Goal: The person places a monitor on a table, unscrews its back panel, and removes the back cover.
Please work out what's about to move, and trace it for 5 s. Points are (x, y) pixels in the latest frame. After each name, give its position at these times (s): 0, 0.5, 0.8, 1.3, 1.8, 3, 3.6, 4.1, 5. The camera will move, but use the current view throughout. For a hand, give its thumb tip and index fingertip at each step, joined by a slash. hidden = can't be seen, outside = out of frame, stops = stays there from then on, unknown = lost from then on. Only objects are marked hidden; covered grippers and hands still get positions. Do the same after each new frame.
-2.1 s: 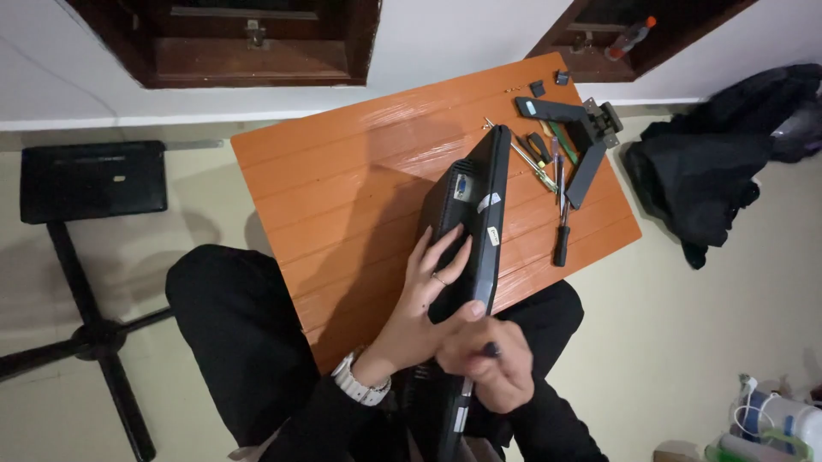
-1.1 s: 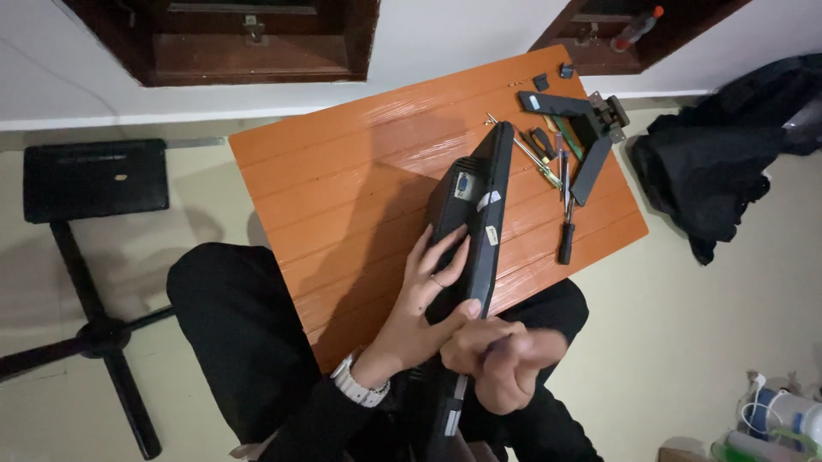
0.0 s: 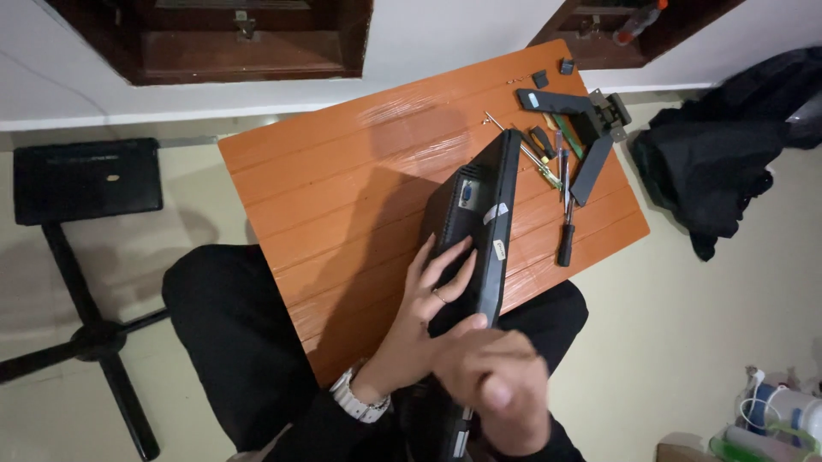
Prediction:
black Acer monitor: (467, 289) (460, 282) (472, 282) (471, 282) (477, 286) (465, 299) (455, 294) (478, 310) (421, 275)
left hand: (480, 317)/(480, 260) (467, 312)/(467, 252) (481, 314)/(481, 256) (481, 312)/(479, 252) (490, 317)/(487, 253) (494, 454)/(465, 321) (479, 423)/(455, 320) (512, 446)/(505, 342) (455, 379)/(496, 322)
right hand: (494, 388)/(477, 404) (524, 384)/(487, 401) (473, 428)/(461, 433) (561, 396)/(533, 412) (596, 425)/(555, 432) (473, 436)/(476, 453) (486, 404)/(462, 419) (623, 451)/(578, 459) (539, 365)/(520, 382)

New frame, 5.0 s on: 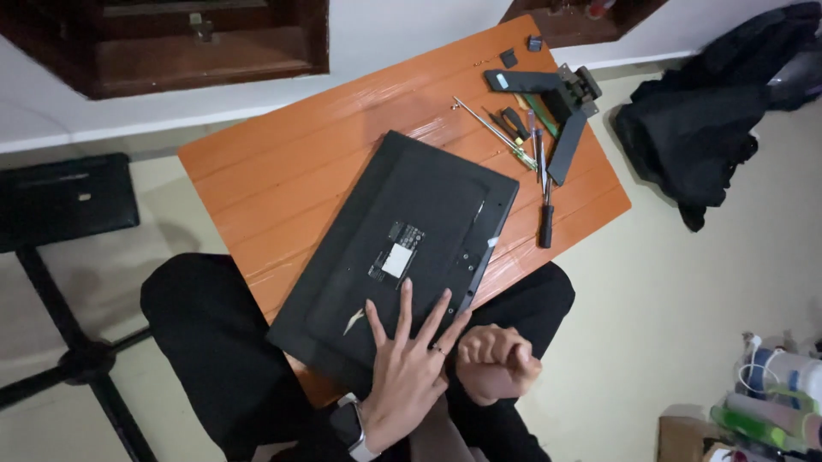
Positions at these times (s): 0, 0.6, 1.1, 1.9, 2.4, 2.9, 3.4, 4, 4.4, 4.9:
black Acer monitor: (396, 267) (384, 255) (409, 246) (430, 234) (434, 227) (409, 206) (403, 199) (401, 199) (399, 201) (395, 209)
purple-handled screwdriver: hidden hidden (477, 319) (507, 327) (490, 312) (458, 299) (452, 291) (444, 283) (450, 284) (432, 303)
left hand: (438, 368)/(472, 309) (435, 344)/(459, 298) (443, 353)/(449, 287) (426, 250)/(383, 188) (433, 250)/(398, 188) (404, 226)/(376, 166) (396, 219)/(368, 159) (392, 221)/(367, 161) (389, 220)/(363, 163) (384, 229)/(365, 166)
right hand: (518, 347)/(501, 366) (500, 329)/(484, 346) (537, 304)/(525, 320) (514, 330)/(500, 324) (498, 320)/(486, 320) (472, 315)/(463, 312) (452, 289)/(453, 279) (462, 303)/(449, 286) (451, 287)/(447, 304) (437, 309)/(439, 316)

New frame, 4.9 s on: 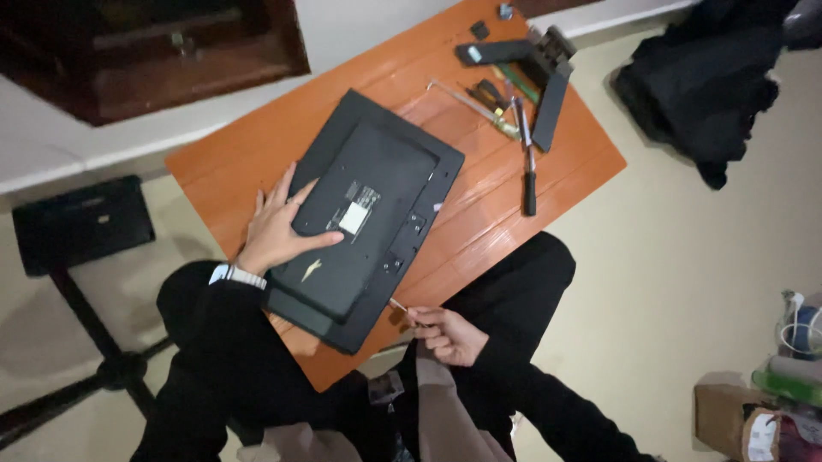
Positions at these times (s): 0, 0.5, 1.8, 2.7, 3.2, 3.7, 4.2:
black Acer monitor: (353, 218) (354, 215) (354, 234) (321, 251) (319, 260) (327, 252) (310, 256)
purple-handled screwdriver: (406, 309) (404, 303) (394, 327) (358, 332) (368, 344) (358, 321) (346, 323)
left hand: (342, 241)/(320, 179) (342, 237)/(320, 175) (328, 240)/(316, 180) (311, 274)/(292, 187) (333, 297)/(296, 194) (307, 257)/(287, 200) (312, 267)/(290, 191)
right hand: (411, 315)/(413, 322) (427, 313)/(408, 300) (395, 331)/(404, 352) (389, 343)/(381, 346) (396, 363)/(389, 361) (393, 332)/(372, 332) (369, 333)/(356, 328)

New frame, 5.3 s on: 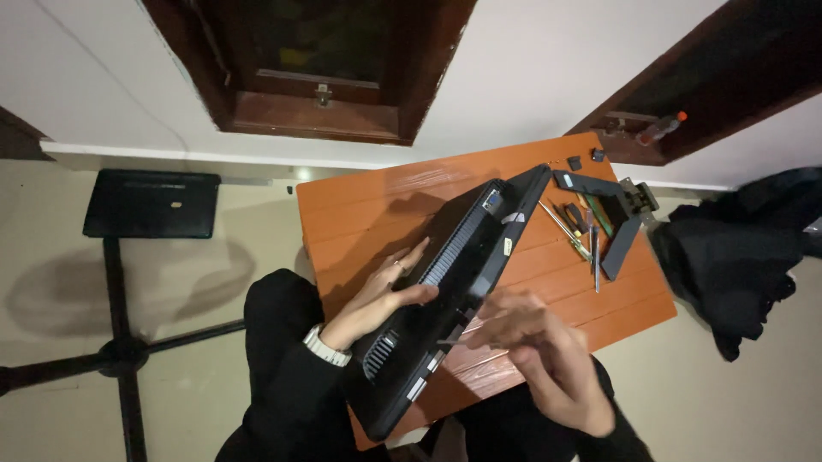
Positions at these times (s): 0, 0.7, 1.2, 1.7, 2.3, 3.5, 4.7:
black Acer monitor: (439, 295) (424, 303) (433, 307) (434, 296) (443, 291) (479, 287) (487, 293)
left hand: (433, 291)/(427, 238) (416, 291)/(418, 240) (426, 300)/(423, 244) (423, 289)/(425, 240) (426, 298)/(434, 269) (455, 376)/(460, 360) (475, 381)/(490, 356)
right hand: (515, 352)/(499, 342) (443, 359)/(441, 359) (456, 389)/(442, 384) (399, 399)/(407, 396) (410, 310)/(411, 330) (514, 311)/(502, 331) (504, 305)/(507, 329)

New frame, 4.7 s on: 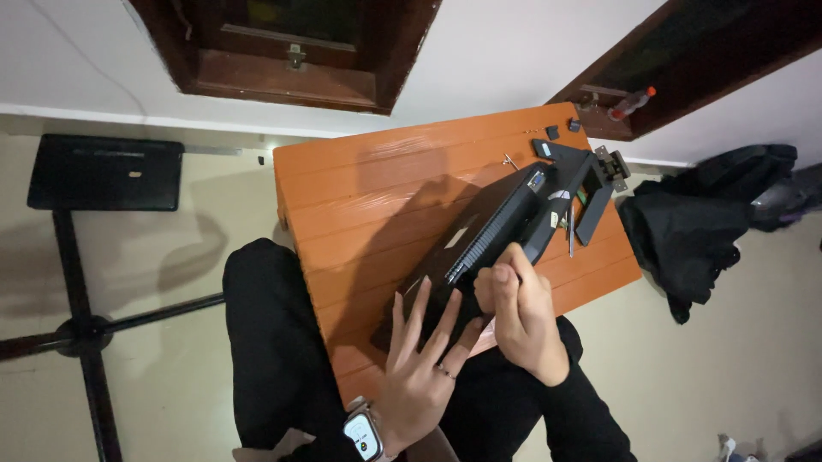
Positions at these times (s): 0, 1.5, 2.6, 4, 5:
black Acer monitor: (478, 259) (455, 267) (427, 219) (404, 215) (408, 223)
purple-handled screwdriver: hidden (463, 354) (404, 284) (398, 314) (402, 308)
left hand: (467, 345)/(481, 320) (429, 387)/(440, 352) (362, 304)/(393, 294) (371, 310)/(404, 298) (387, 313)/(325, 263)
right hand: (499, 268)/(500, 293) (513, 349)/(491, 357) (465, 276)/(444, 297) (395, 318)/(391, 329) (399, 304)/(402, 324)

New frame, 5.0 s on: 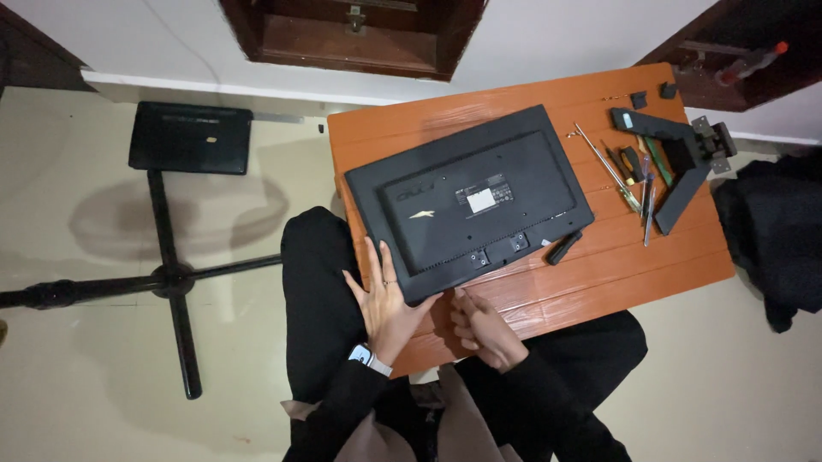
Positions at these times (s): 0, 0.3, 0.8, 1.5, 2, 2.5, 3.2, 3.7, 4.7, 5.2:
black Acer monitor: (470, 203) (470, 201) (475, 188) (477, 195) (469, 196) (426, 181) (433, 164) (429, 170) (441, 181) (437, 188)
purple-handled screwdriver: (457, 290) (458, 288) (459, 280) (470, 284) (467, 284) (464, 296) (459, 315) (456, 311) (491, 313) (480, 315)
left hand: (441, 294)/(383, 239) (442, 289)/(385, 236) (440, 281)/(392, 229) (404, 297)/(378, 206) (386, 254)/(389, 161) (371, 284)/(338, 198) (397, 272)/(347, 202) (407, 279)/(349, 216) (479, 97)/(466, 77) (477, 98)/(463, 86)
right hand: (454, 286)/(456, 307) (453, 285)/(457, 301) (458, 285)/(461, 293) (475, 297)/(467, 286) (480, 290)/(467, 286) (484, 269)/(470, 259) (463, 321)/(450, 327) (456, 320)/(441, 318) (497, 336)/(489, 316) (486, 350)/(484, 322)

